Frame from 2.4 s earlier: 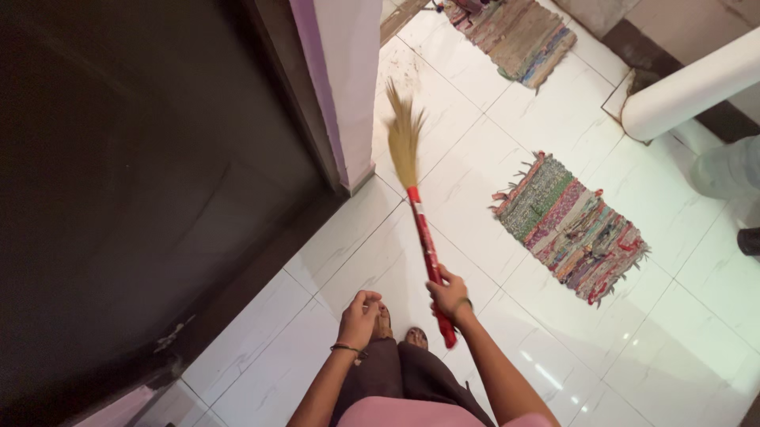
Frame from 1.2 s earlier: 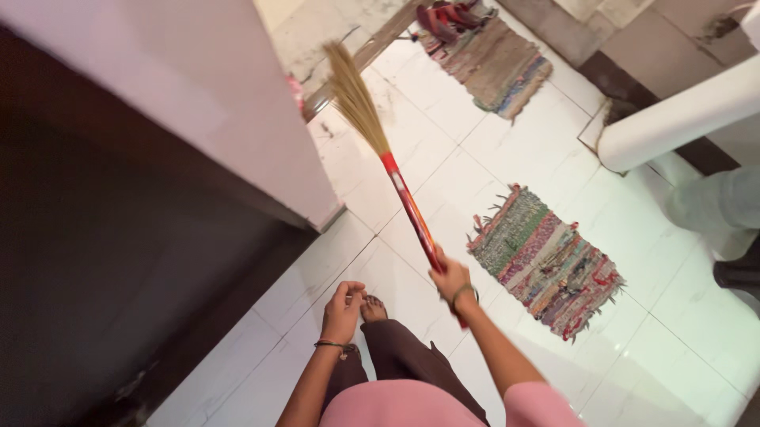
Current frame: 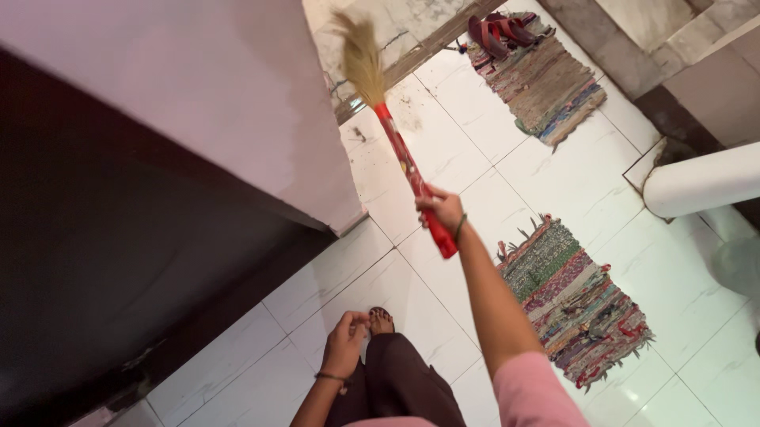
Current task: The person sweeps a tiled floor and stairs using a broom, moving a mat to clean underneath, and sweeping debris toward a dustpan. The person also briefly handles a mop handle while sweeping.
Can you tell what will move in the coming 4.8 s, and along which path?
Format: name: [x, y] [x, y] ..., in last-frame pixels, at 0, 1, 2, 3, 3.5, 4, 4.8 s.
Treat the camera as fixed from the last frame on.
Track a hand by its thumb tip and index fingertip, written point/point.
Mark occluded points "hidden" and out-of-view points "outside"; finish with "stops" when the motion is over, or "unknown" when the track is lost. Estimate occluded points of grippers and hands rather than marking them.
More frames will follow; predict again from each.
grass broom with red handle: [388, 126] [425, 276] [285, 288] outside outside outside outside
dark brown door: [113, 243] [113, 243] [113, 243] outside outside outside outside
left hand: [362, 323]/[365, 318] [338, 351]/[340, 343] [127, 412]/[67, 416] outside outside outside outside
right hand: [419, 210]/[420, 190] [406, 267]/[410, 263] [270, 263]/[261, 263] outside outside outside outside

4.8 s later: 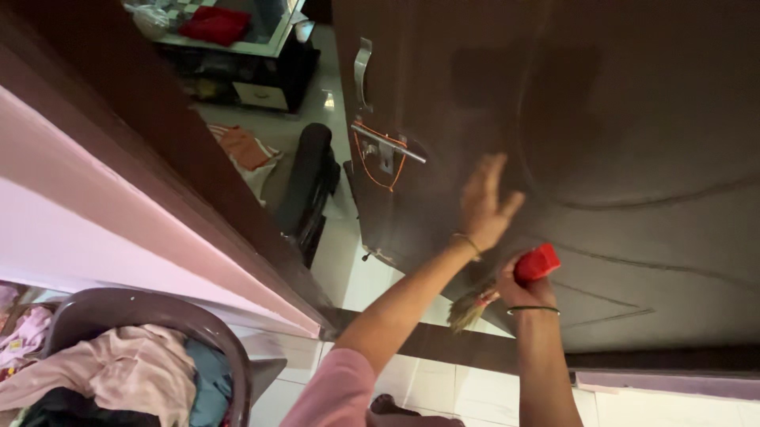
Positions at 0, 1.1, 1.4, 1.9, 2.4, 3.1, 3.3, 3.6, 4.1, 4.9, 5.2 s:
grass broom with red handle: [490, 294] [620, 365] [637, 379] [658, 368] [695, 413] [702, 401] outside outside outside outside outside
dark brown door: [564, 160] [654, 172] [664, 159] [674, 153] [655, 124] [708, 134] [719, 188] stops
left hand: [523, 193]/[499, 155] [752, 250]/[710, 199] outside/[726, 195] outside/[727, 184] outside/[726, 172] outside/[734, 245] [744, 392]/[709, 419] outside outside outside outside
right hand: [538, 252]/[535, 251] [684, 330]/[676, 327] [704, 329]/[700, 326] [740, 329]/[732, 324] outside outside outside outside outside outside outside

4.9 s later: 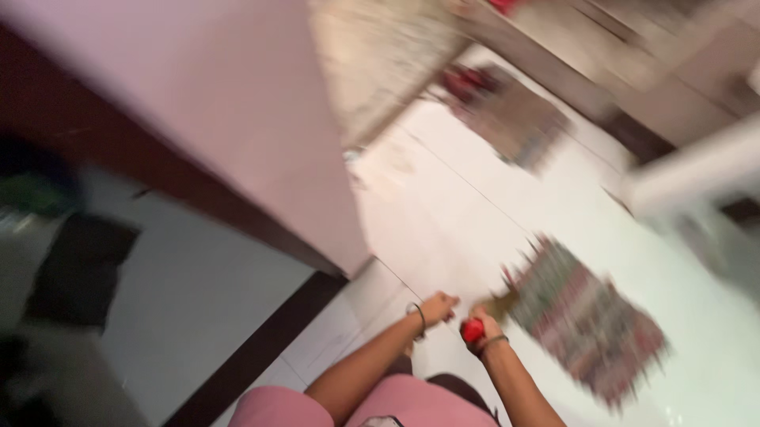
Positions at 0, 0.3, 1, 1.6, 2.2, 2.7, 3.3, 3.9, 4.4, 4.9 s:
grass broom with red handle: [484, 317] [424, 235] [501, 164] [479, 129] [446, 62] [474, 130] [435, 54] [469, 138] [392, 47] [456, 58]
left hand: [462, 297]/[458, 307] [421, 252]/[417, 260] [507, 213]/[502, 220] [474, 172]/[473, 180] [462, 135]/[462, 144] [461, 150]/[462, 158] [454, 136]/[455, 144] [448, 154]/[450, 161] [429, 141]/[432, 147] [437, 105]/[439, 112]
right hand: [468, 307]/[471, 308] [421, 237]/[423, 242] [526, 213]/[520, 211] [475, 144]/[478, 145] [495, 111]/[491, 96] [473, 140]/[474, 142] [487, 97]/[480, 86] [469, 147]/[473, 149] [447, 90]/[439, 76] [452, 60]/[454, 63]

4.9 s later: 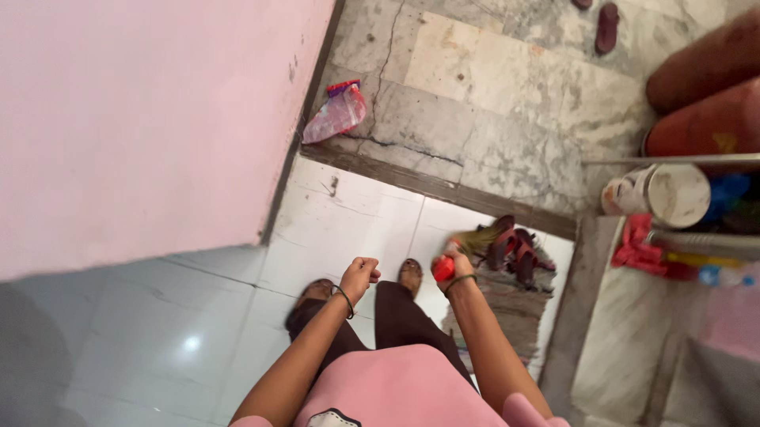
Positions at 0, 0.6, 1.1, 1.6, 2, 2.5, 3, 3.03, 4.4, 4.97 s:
grass broom with red handle: [452, 251] [488, 148] [432, 284] [340, 358] [337, 260] [425, 90] [425, 192] [417, 205] [434, 263] [378, 256]
left hand: [373, 260]/[374, 264] [407, 263]/[409, 265] [392, 342]/[397, 341] [370, 367]/[379, 364] [390, 329]/[395, 326] [393, 304]/[397, 302] [403, 299]/[406, 298] [402, 300]/[406, 299] [407, 287]/[410, 287] [392, 331]/[397, 329]
right hand: [446, 249]/[447, 250] [517, 233]/[527, 223] [536, 318]/[540, 305] [437, 342]/[416, 320] [427, 259]/[413, 239] [456, 151]/[458, 147] [518, 231]/[507, 211] [517, 239]/[504, 219] [532, 259]/[512, 248] [431, 264]/[424, 257]

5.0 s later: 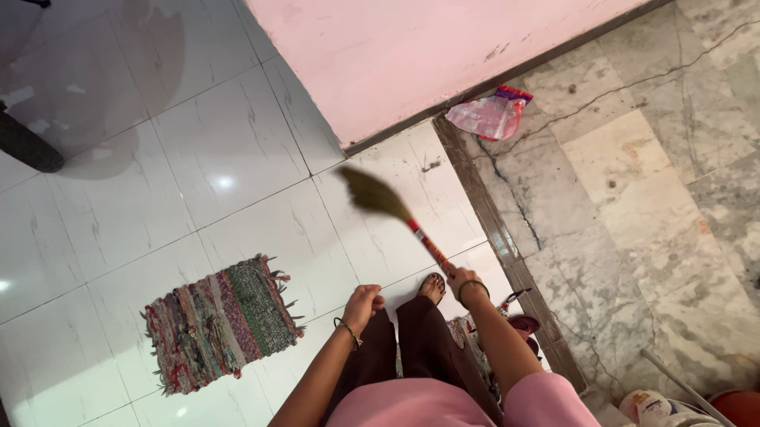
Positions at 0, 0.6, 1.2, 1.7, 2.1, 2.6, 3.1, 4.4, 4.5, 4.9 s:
grass broom with red handle: [418, 232] [587, 181] [439, 278] [439, 245] [566, 170] [488, 256] [431, 294] [454, 308] [493, 296] [630, 223]
pink plastic wrapper: [490, 115] [575, 89] [594, 79] stops
left hand: [376, 287]/[379, 291] [404, 279]/[406, 283] [411, 286]/[412, 289] [400, 287]/[402, 291] [416, 280]/[418, 284] [429, 281]/[428, 285] [415, 283]/[415, 287] [439, 278]/[439, 281] [439, 275]/[439, 279] [445, 276]/[445, 280]
right hand: [449, 277]/[449, 269] [552, 252]/[563, 239] [506, 358]/[492, 332] [475, 292]/[472, 283] [533, 241]/[538, 234] [528, 347]/[526, 331] [482, 337]/[464, 319] [515, 367]/[496, 342] [547, 365]/[531, 346] [607, 300]/[620, 287]

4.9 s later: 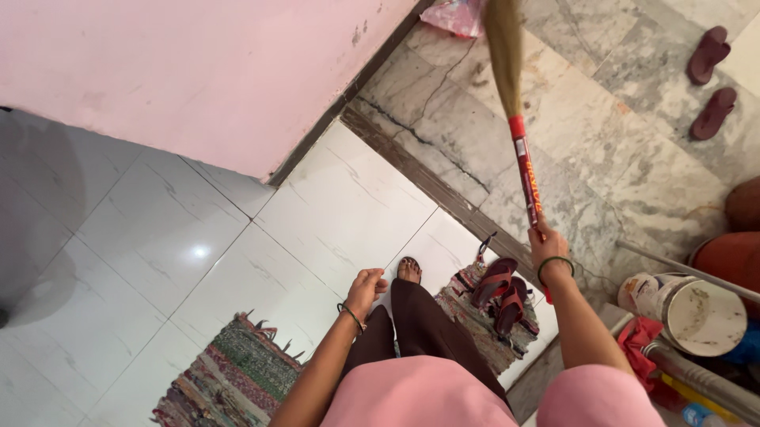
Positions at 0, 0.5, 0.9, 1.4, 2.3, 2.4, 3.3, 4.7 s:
grass broom with red handle: [520, 146] [438, 264] [497, 240] [515, 150] [391, 174] [416, 138] [488, 125] outside
left hand: [378, 270]/[383, 273] [387, 267]/[390, 271] [376, 272]/[380, 274] [381, 266]/[385, 268] [361, 271]/[368, 273] [368, 269]/[375, 271] [412, 207]/[413, 212] [486, 342]/[478, 339]
right hand: [530, 225]/[537, 208] [523, 308]/[505, 291] [566, 276]/[551, 266] [543, 236]/[547, 218] [423, 211]/[429, 215] [428, 185]/[438, 193] [487, 220]/[499, 201] outside

